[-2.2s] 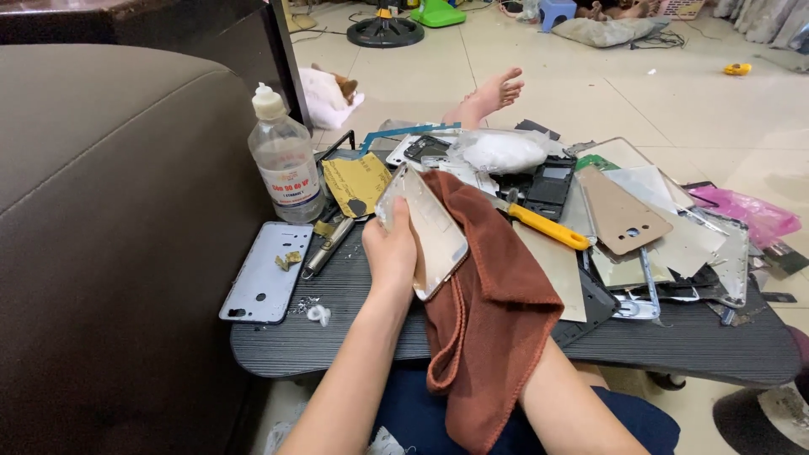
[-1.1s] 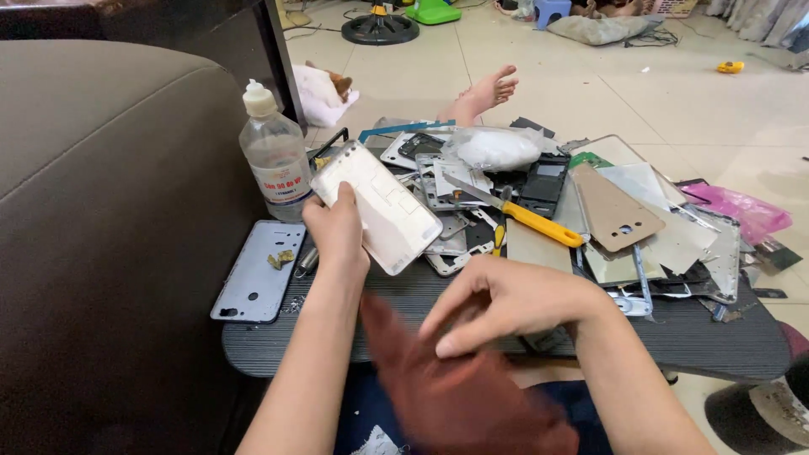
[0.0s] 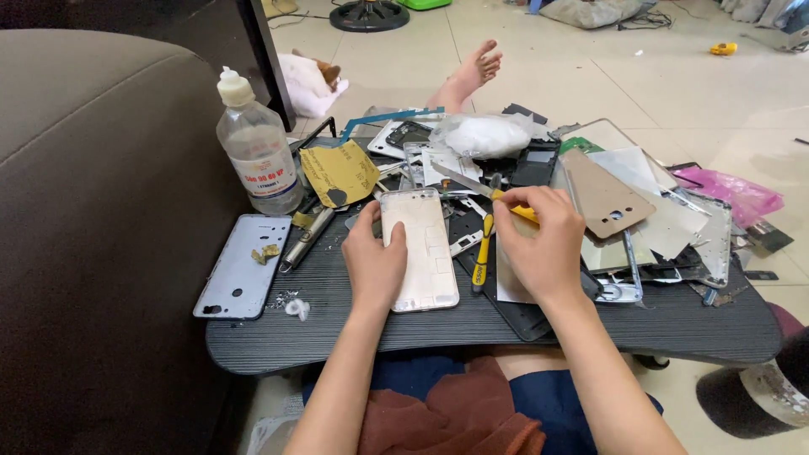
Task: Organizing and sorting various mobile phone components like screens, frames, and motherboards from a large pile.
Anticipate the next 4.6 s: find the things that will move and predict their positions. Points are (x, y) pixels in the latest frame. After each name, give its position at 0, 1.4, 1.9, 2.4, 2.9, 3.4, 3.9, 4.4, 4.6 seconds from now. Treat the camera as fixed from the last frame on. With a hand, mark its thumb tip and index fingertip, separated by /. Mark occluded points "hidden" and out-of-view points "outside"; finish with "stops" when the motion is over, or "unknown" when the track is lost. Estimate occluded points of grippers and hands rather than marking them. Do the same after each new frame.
yellow-handled knife: (501, 197) (501, 197) (501, 197) (501, 197) (499, 194) (515, 202) (492, 211) (497, 231) (488, 239)
right hand: (501, 202)/(499, 199) (522, 207)/(520, 205) (521, 207)/(518, 207) (514, 213)/(512, 209) (494, 195)/(498, 181) (514, 205)/(511, 189) (482, 214)/(481, 197) (451, 227)/(486, 223) (443, 243)/(475, 238)

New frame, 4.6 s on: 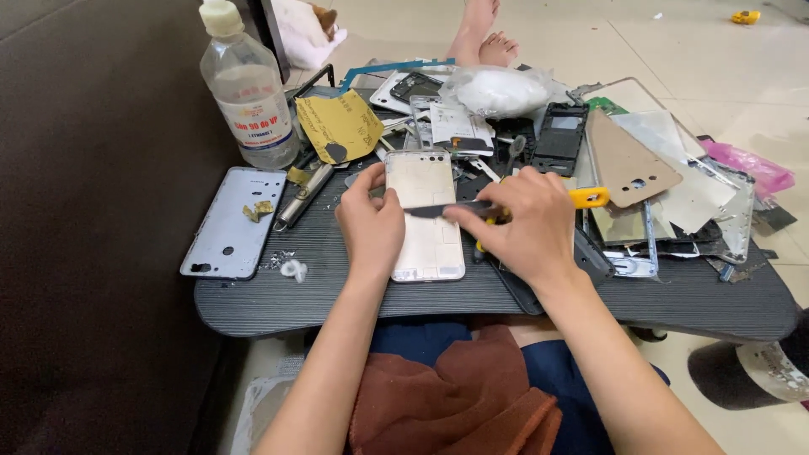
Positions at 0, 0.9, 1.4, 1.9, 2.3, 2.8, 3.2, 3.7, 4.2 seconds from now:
gold phone back housing: (425, 217) (397, 207) (399, 209) (445, 199) stops
yellow-handled knife: (503, 206) (480, 163) (453, 162) stops
beige phone housing with fingerprint hole: (628, 99) (628, 99) (628, 99) (628, 99) (628, 99) (628, 99) (628, 99) (628, 99) (594, 109)
left hand: (387, 196)/(380, 169) (356, 191)/(342, 166) (364, 190)/(345, 163) (524, 149)/(535, 140) (598, 142)/(594, 131) (606, 140)/(596, 127) (584, 143)/(582, 129) (554, 154)/(558, 134) (554, 153)/(542, 135)
right hand: (451, 209)/(486, 206) (465, 160)/(469, 143) (458, 157)/(465, 132) (608, 179)/(606, 182) (662, 173)/(656, 182) (672, 169)/(671, 174) (673, 168)/(673, 167) (669, 171)/(682, 167) (610, 155)/(635, 160)

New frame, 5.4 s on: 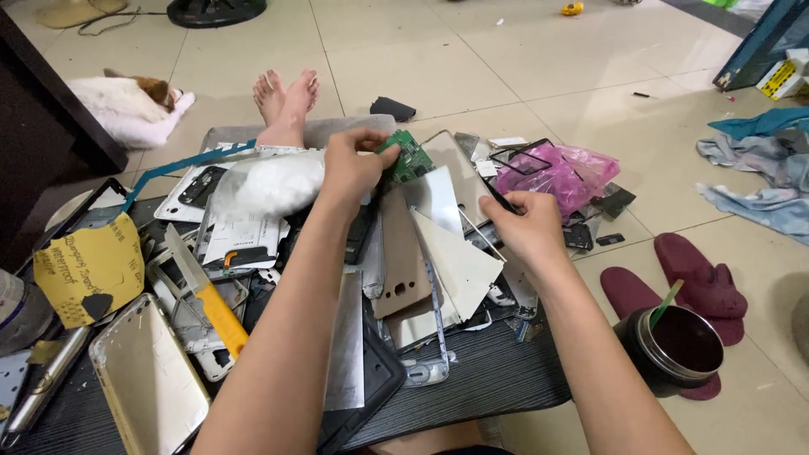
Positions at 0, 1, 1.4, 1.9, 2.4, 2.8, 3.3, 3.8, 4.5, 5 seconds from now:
green circuit board: (404, 158) (200, 183) (90, 231) (118, 274) stops
beige phone housing with fingerprint hole: (456, 174) (447, 184) (442, 186) (446, 188) (467, 181) (468, 182) (475, 184) (483, 181) (479, 163) (467, 160)
left hand: (396, 149)/(387, 140) (173, 212)/(143, 209) (106, 261)/(54, 248) (246, 220)/(219, 197) (428, 244)/(407, 207) (402, 242)/(395, 211) (425, 210)/(416, 181) (399, 203)/(427, 201) (439, 193)/(438, 194) (442, 179)/(439, 186)
right hand: (481, 203)/(486, 215) (480, 210)/(487, 218) (485, 213)/(487, 220) (486, 209)/(494, 209) (504, 206)/(508, 207) (503, 207)/(509, 209) (510, 209)/(513, 210) (516, 205)/(518, 207) (507, 199)/(516, 199) (501, 196)/(512, 198)

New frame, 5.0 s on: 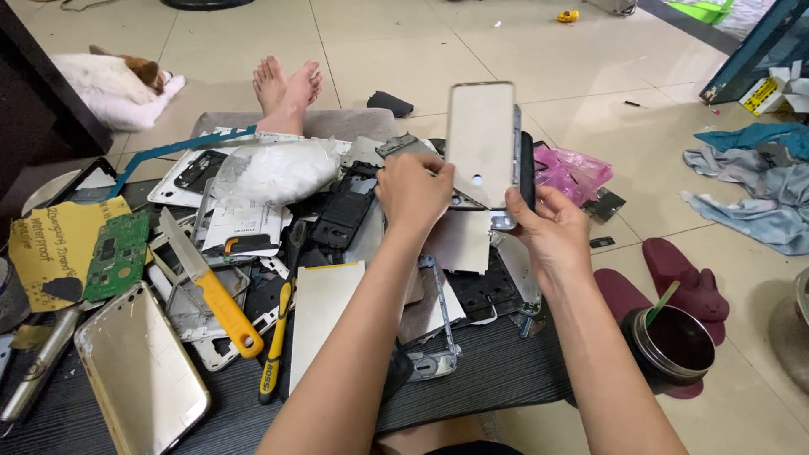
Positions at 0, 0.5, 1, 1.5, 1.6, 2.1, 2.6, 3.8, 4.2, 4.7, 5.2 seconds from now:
beige phone housing with fingerprint hole: (482, 147) (484, 151) (554, 162) (526, 176) (528, 178) (544, 176) (539, 181) (541, 173) (513, 202) (484, 218) (426, 224)
blue-grey phone back cover: (436, 190) (428, 166) (438, 189) (454, 195) (459, 200) (460, 198) (438, 133) (162, 255) (137, 264) stops
left hand: (448, 168)/(445, 175) (444, 174)/(441, 176) (403, 191)/(411, 176) (432, 175)/(447, 171) (444, 181)/(452, 175) (451, 182)/(455, 178) (407, 114)/(405, 110) (113, 218)/(87, 202) (370, 236)/(354, 245) (366, 238)/(359, 260) (364, 240)/(360, 265)
right hand: (508, 186)/(517, 188) (511, 183)/(513, 183) (557, 183)/(564, 179) (554, 186)/(550, 190) (556, 187)/(551, 191) (572, 186)/(565, 192) (564, 190)/(559, 195) (558, 187)/(559, 187) (540, 209)/(538, 209) (503, 216)/(516, 219) (417, 229)/(463, 212)

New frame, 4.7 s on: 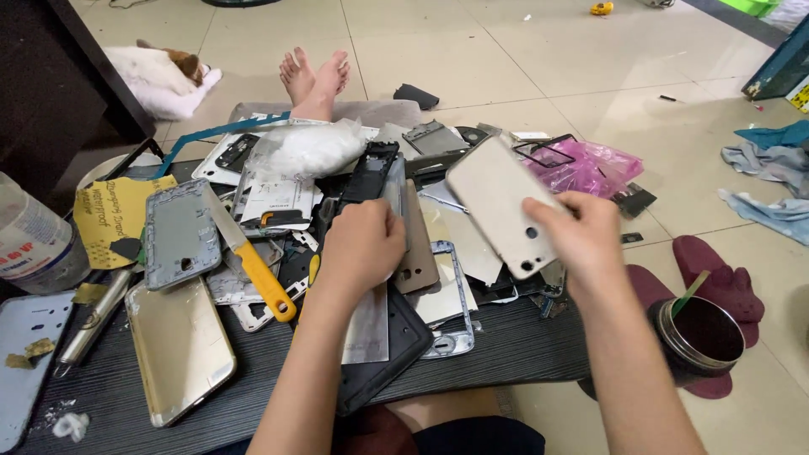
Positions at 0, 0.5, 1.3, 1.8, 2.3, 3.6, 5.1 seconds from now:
beige phone housing with fingerprint hole: (506, 206) (448, 209) (478, 172) (595, 181) (527, 188) (520, 176) (560, 196)
bronze phone back cover: (417, 243) (417, 243) (426, 205) (547, 173) (476, 207) (471, 191) (516, 198)
light blue phone frame: (445, 300) (445, 300) (439, 292) (498, 232) (452, 275) (435, 283) (447, 203)
stack of black frames, screens and white sheets: (470, 250) (470, 250) (470, 250) (470, 250) (470, 250) (509, 259) (516, 264)
left hand: (389, 221)/(382, 242) (388, 223)/(383, 246) (379, 216)/(381, 241) (399, 232)/(395, 250) (400, 229)/(390, 243) (392, 228)/(387, 231) (419, 158)/(426, 175)
right hand: (525, 204)/(538, 208) (439, 213)/(485, 199) (457, 215)/(485, 201) (570, 200)/(591, 203) (503, 225)/(530, 210) (508, 208)/(531, 198) (543, 221)/(562, 218)

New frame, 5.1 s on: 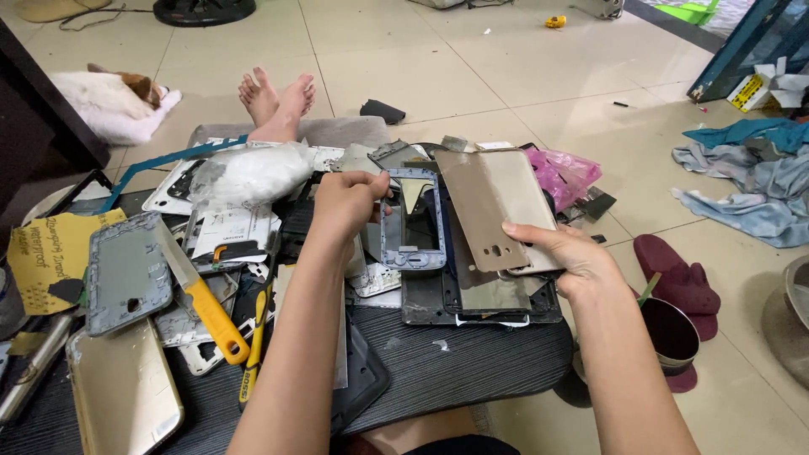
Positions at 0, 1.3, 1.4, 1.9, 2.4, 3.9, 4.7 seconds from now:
beige phone housing with fingerprint hole: (522, 206) (566, 202) (561, 204) (565, 202) (553, 214) (535, 204) (534, 204)
bronze phone back cover: (479, 211) (526, 198) (520, 201) (526, 197) (513, 242) hidden hidden
light blue phone frame: (413, 219) (504, 231) (501, 233) (504, 231) (491, 257) hidden (472, 247)
stack of black frames, screens and white sheets: (480, 278) (512, 247) (512, 245) (510, 241) (498, 269) (485, 279) (474, 268)
grey metal shield plate: (394, 155) (394, 155) (394, 155) (428, 152) (491, 176) (471, 215) (194, 208)
silver phone mid-frame plate: hidden (433, 193) (433, 193) (431, 163) (525, 179) (512, 232) (479, 209)
left hand: (382, 176)/(390, 192) (384, 191)/(403, 146) (388, 191)/(420, 147) (386, 169)/(417, 152) (442, 182)/(495, 155) (444, 219)/(441, 248) (158, 215)/(162, 223)
right hand: (507, 232)/(526, 227) (556, 226)/(569, 232) (552, 227)/(566, 233) (554, 225)/(566, 234) (535, 230)/(551, 235) (522, 225)/(536, 238) (525, 227)/(531, 239)

